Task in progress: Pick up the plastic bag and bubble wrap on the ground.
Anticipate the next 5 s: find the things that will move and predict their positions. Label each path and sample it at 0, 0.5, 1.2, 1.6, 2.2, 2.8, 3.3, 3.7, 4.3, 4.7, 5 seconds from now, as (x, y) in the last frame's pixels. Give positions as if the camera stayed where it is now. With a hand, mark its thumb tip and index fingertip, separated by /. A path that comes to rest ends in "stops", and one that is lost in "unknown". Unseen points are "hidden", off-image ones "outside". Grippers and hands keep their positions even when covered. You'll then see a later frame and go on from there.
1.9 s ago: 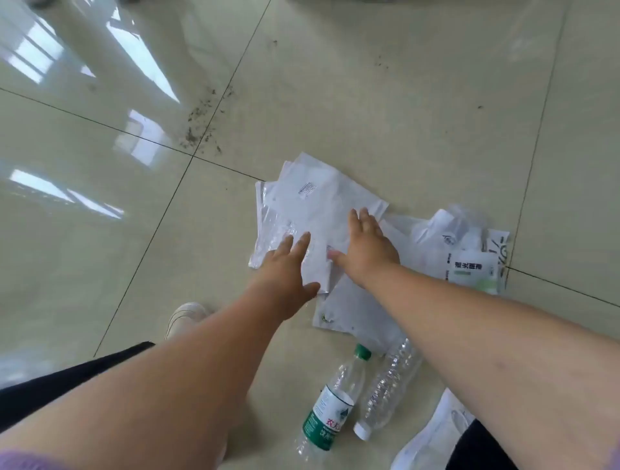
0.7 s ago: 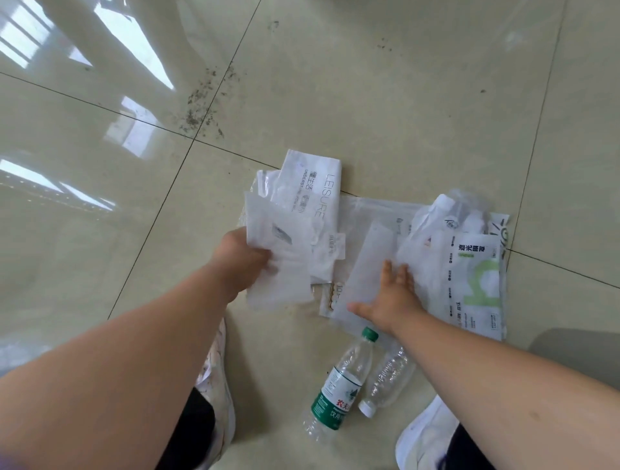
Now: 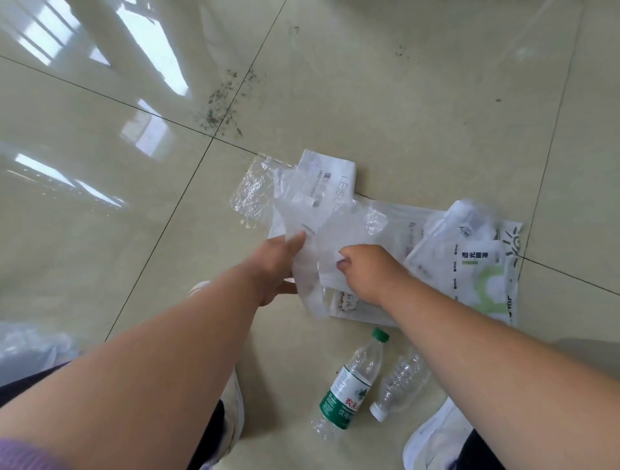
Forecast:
bunch of white and clear plastic bags: (325, 242) (307, 259) (301, 248) (294, 212) (312, 272) (287, 253) (285, 248) (279, 252) (323, 237) (341, 240) (329, 244)
left hand: (303, 239)/(317, 249) (299, 212)/(321, 247) (261, 259)/(250, 202) (274, 218)/(292, 221) (294, 270)/(304, 257) (270, 255)/(274, 244) (261, 255)/(265, 248) (251, 259)/(254, 250) (306, 254)/(309, 243) (359, 235)/(353, 232) (305, 247)/(307, 232)
right hand: (344, 265)/(347, 279) (324, 244)/(331, 256) (385, 225)/(382, 233) (282, 284)/(289, 287) (334, 218)/(319, 239) (380, 189)/(385, 179) (327, 213)/(343, 218) (333, 220)/(335, 227) (424, 266)/(420, 263) (348, 194)/(354, 193) (391, 244)/(426, 228)

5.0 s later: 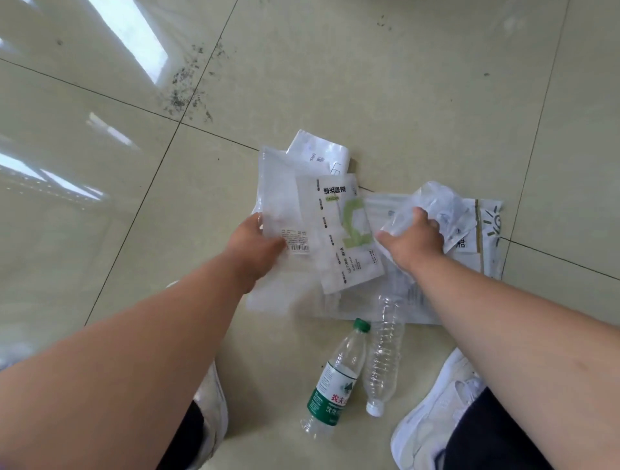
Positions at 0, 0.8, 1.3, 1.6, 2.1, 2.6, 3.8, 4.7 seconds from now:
bunch of white and clear plastic bags: (310, 237) (311, 231) (309, 232) (308, 225) (276, 214) (261, 220) (361, 216) (383, 249)
left hand: (284, 242)/(286, 226) (292, 220)/(289, 194) (282, 243)/(300, 209) (282, 243)/(299, 215) (253, 209)/(252, 218) (219, 230)/(222, 217) (326, 221)/(323, 202) (362, 222)/(343, 189)
right hand: (376, 234)/(412, 216) (352, 241)/(327, 220) (377, 276)/(398, 224) (380, 203)/(399, 212) (321, 214)/(341, 202) (325, 229)/(322, 240) (410, 208)/(390, 210) (471, 220)/(484, 205)

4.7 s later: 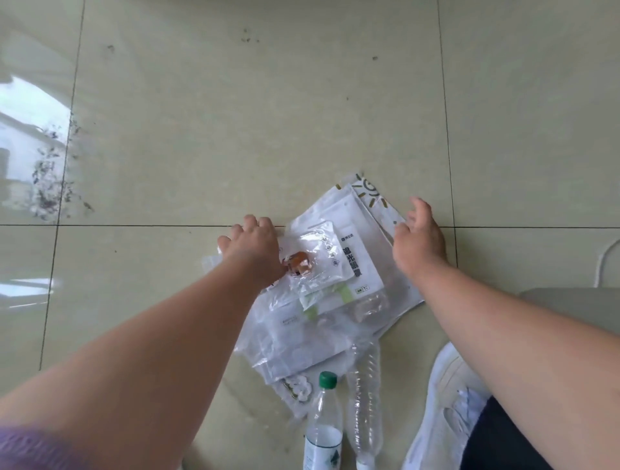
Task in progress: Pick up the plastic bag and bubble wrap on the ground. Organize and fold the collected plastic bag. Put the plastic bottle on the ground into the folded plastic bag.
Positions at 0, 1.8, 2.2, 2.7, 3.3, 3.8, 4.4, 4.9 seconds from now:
bunch of white and clear plastic bags: (325, 286) (275, 291) (291, 323) (288, 277) (335, 252) (317, 272) (314, 245) (340, 247)
water bottle with green cap and label: (324, 436) (324, 436) (324, 436) (324, 436) (306, 466) (286, 334) (347, 262) (369, 262)
left hand: (293, 264)/(263, 234) (186, 282)/(205, 286) (214, 233)/(229, 200) (255, 232)/(241, 196) (325, 403)/(271, 332) (245, 270)/(227, 262) (333, 343)/(329, 347) (342, 401)/(328, 374)
right hand: (403, 225)/(412, 201) (347, 238)/(349, 228) (256, 278)/(251, 253) (295, 227)/(294, 217) (362, 230)/(370, 228) (339, 253)/(343, 245) (316, 247)/(341, 221) (348, 241)/(369, 225)

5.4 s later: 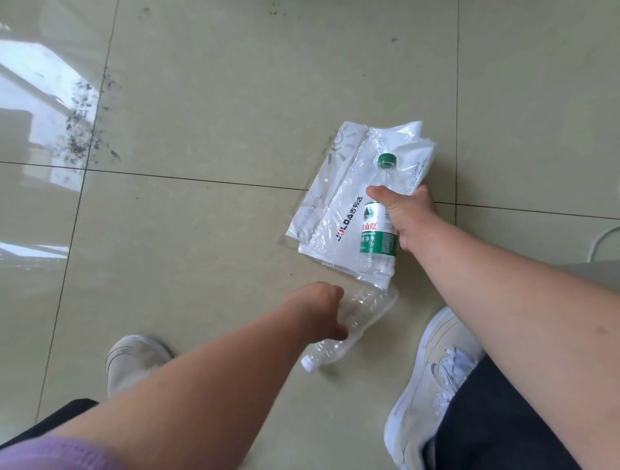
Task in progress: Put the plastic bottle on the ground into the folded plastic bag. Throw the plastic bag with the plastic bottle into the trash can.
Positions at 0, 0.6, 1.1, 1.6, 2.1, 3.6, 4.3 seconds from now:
bunch of white and clear plastic bags: (356, 202) (360, 215) (311, 220) (310, 215) (343, 158) outside outside
water bottle with green cap and label: (380, 219) (381, 231) (323, 222) (288, 210) (304, 159) outside hidden
clear ribbed bottle with white cap: (351, 325) (242, 263) (272, 193) hidden hidden hidden hidden
left hand: (338, 326)/(331, 300) (279, 281)/(247, 271) (344, 222)/(303, 214) (309, 224)/(304, 211) (326, 142)/(335, 164) outside outside
right hand: (363, 195)/(388, 186) (364, 211)/(384, 198) (314, 200)/(325, 199) (313, 204)/(307, 208) (325, 148)/(317, 151) outside outside

